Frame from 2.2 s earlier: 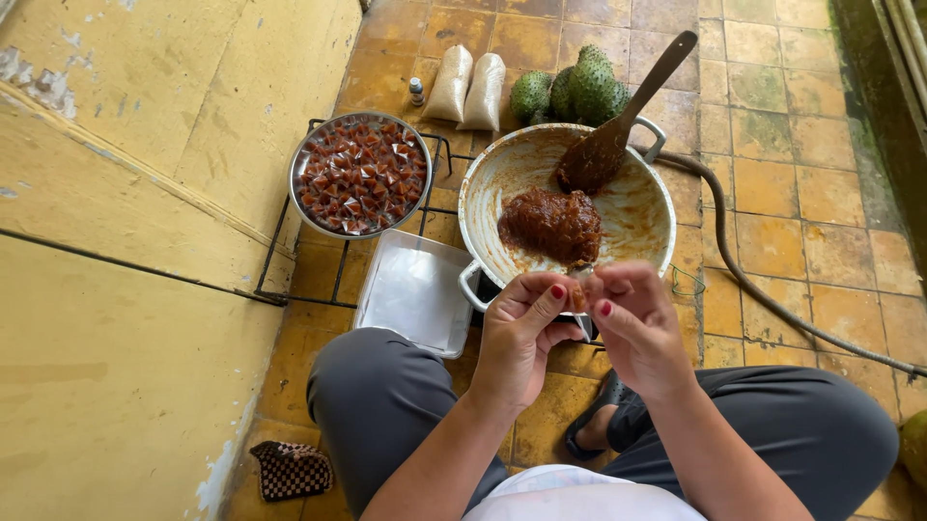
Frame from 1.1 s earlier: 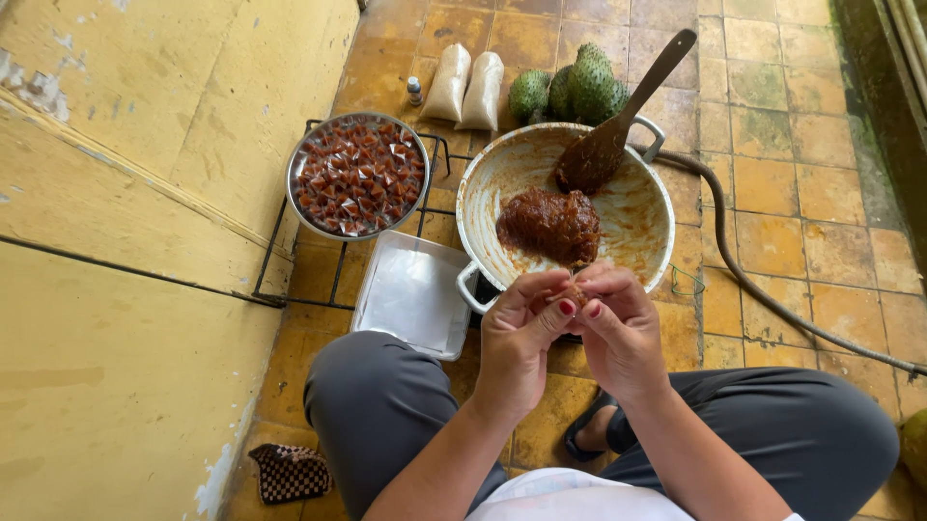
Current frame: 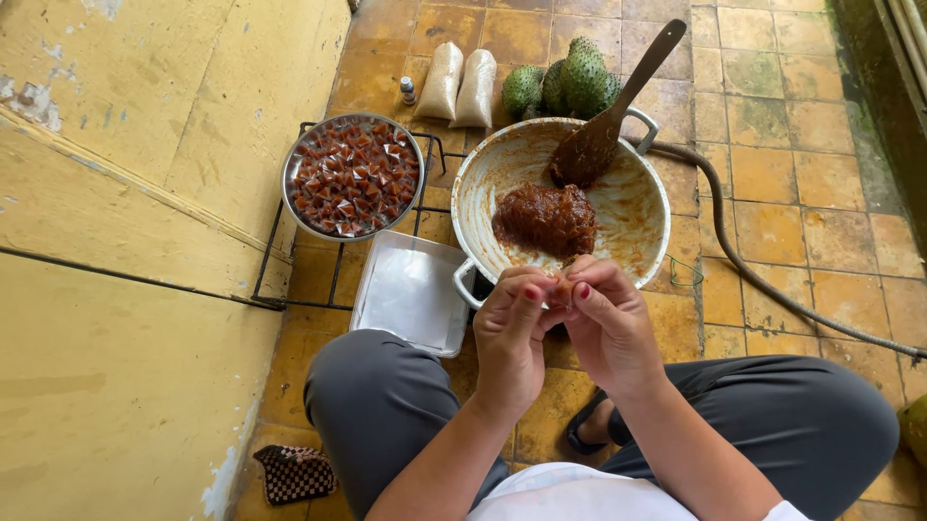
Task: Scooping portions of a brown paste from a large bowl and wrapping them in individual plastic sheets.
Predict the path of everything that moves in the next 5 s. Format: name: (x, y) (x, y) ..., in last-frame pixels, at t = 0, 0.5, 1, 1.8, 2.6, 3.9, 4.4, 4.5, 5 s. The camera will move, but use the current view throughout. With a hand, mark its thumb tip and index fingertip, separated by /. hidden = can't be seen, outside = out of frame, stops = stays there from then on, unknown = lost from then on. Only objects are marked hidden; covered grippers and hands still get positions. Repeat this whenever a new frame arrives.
small clear plastic sheet: hidden hidden hidden hidden hidden hidden (413, 294) (410, 294) (409, 253)
left hand: (533, 285)/(549, 284) (557, 301)/(558, 286) (561, 298)/(561, 286) (555, 293)/(555, 284) (570, 305)/(568, 292) (421, 301)/(396, 286) (410, 304)/(407, 294) (410, 299)/(406, 294) (414, 254)/(405, 244)
right hand: (579, 283)/(579, 281) (581, 297)/(574, 287) (579, 293)/(572, 288) (578, 290)/(574, 281) (584, 302)/(579, 296) unknown

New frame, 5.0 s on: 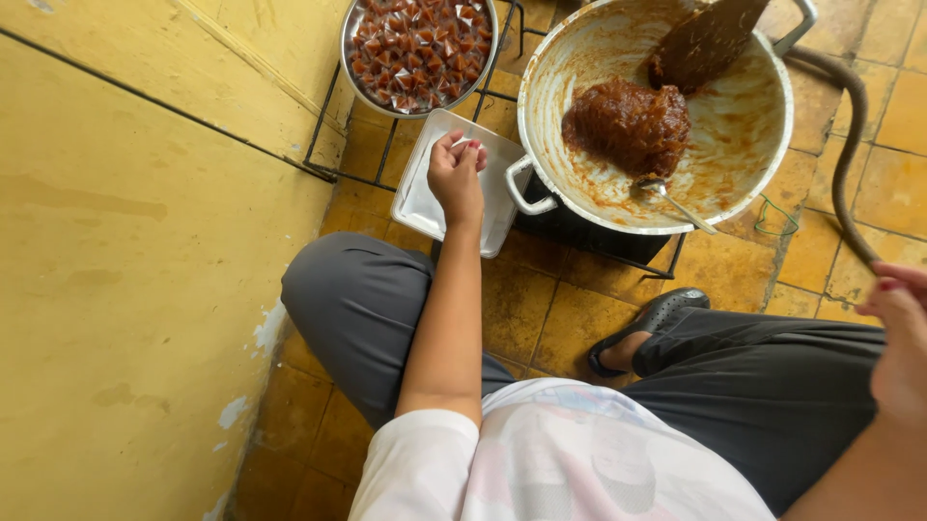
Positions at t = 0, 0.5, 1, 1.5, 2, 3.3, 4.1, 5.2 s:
small clear plastic sheet: (466, 146) (477, 96) hidden hidden hidden hidden hidden hidden
small metal spoon: (676, 205) (681, 202) (645, 172) (628, 144) (628, 162) (624, 171) (620, 186) (644, 179)
left hand: (471, 147)/(463, 135) (473, 85)/(487, 68) (526, 231)/(527, 237) (513, 227)/(524, 232) (517, 219)/(523, 221) (515, 219)/(521, 221) (519, 216)/(523, 220) (524, 223)/(528, 224)
right hand: (884, 290)/(876, 269) (710, 228)/(697, 207) (649, 182)/(636, 165) (635, 166)/(623, 132) (632, 170)/(626, 151) (626, 171)/(613, 162) (625, 191)/(613, 179) (651, 187)/(641, 172)

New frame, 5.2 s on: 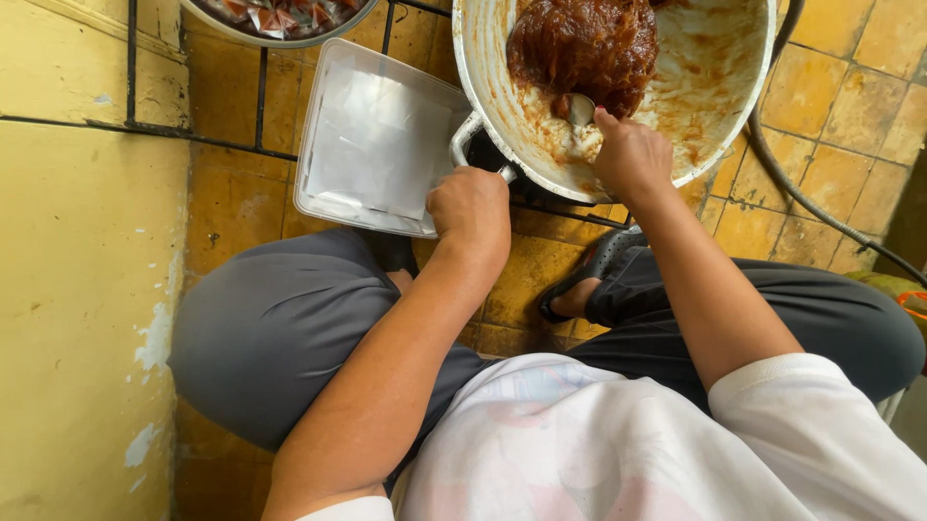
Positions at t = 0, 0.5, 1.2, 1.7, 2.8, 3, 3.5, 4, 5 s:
small clear plastic sheet: hidden hidden hidden hidden (574, 162) (579, 165) (591, 175) (592, 174) (574, 147)
small metal spoon: (591, 117) (592, 131) (580, 129) (635, 113) (624, 194) (625, 196) (635, 200) (659, 193) hidden
left hand: (468, 199)/(473, 199) (467, 195)/(474, 195) (468, 195)/(473, 196) (505, 160)/(529, 145) (571, 209)/(558, 101) (573, 220)/(563, 103) (576, 233)/(577, 110) (565, 223)/(562, 108) (529, 147)/(542, 126)
right hand: (609, 140)/(595, 118) (615, 156)/(592, 136) (603, 156)/(585, 137) (660, 149)/(644, 101) (630, 217)/(640, 182) (631, 211)/(638, 182) (643, 211)/(650, 190) (671, 207)/(672, 192) (644, 192)/(610, 145)

